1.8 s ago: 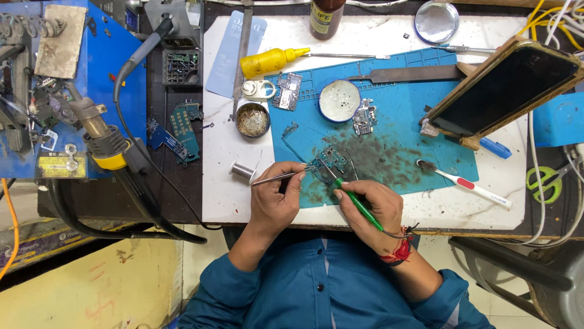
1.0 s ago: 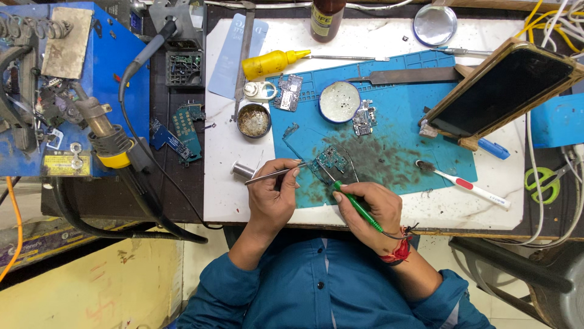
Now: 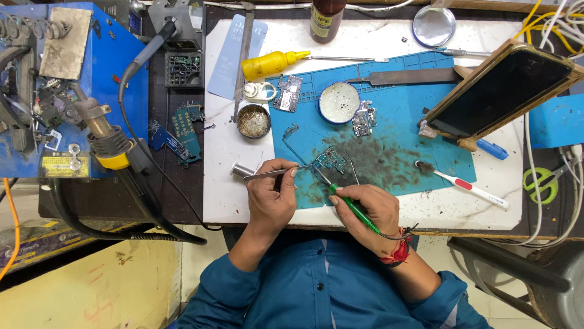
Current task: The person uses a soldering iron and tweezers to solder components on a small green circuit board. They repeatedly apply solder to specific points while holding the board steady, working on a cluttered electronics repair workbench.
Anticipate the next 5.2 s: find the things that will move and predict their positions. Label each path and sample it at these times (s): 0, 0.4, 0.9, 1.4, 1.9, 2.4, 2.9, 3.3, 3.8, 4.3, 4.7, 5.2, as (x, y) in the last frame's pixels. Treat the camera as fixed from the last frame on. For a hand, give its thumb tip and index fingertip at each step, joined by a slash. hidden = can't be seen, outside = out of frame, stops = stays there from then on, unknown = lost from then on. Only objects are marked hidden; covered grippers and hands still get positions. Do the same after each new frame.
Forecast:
right hand: (335, 198)/(340, 191) (339, 200)/(344, 194) (339, 200)/(343, 195) (338, 200)/(341, 195) (346, 195)/(352, 192) (342, 198)/(346, 195) stops

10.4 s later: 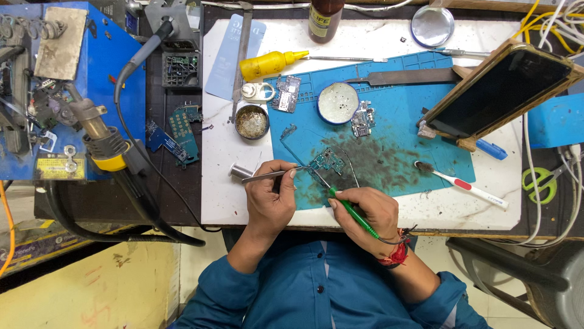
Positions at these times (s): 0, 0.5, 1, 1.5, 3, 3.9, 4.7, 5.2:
green-handled soldering iron: (347, 207) (347, 206) (347, 206) (347, 205) (140, 281) (345, 219) (347, 215) (349, 215)
metal tweezers: (272, 174) (271, 174) (271, 174) (272, 174) hidden (250, 188) (257, 193) (257, 192)
small green circuit board: (328, 162) (327, 161) (328, 161) (330, 160) hidden (302, 193) stops
left hand: (293, 169)/(293, 167) (291, 168)/(292, 167) (293, 169)/(293, 166) (292, 168)/(292, 166) (160, 273)/(155, 268) (272, 185)/(274, 181) (278, 186)/(278, 183) (277, 186)/(279, 182)
right hand: (334, 200)/(339, 194) (334, 200)/(339, 192) (332, 200)/(338, 191) (332, 201)/(338, 192) (154, 287)/(121, 289) (330, 208)/(332, 196) (332, 207)/(337, 202) (333, 206)/(338, 201)

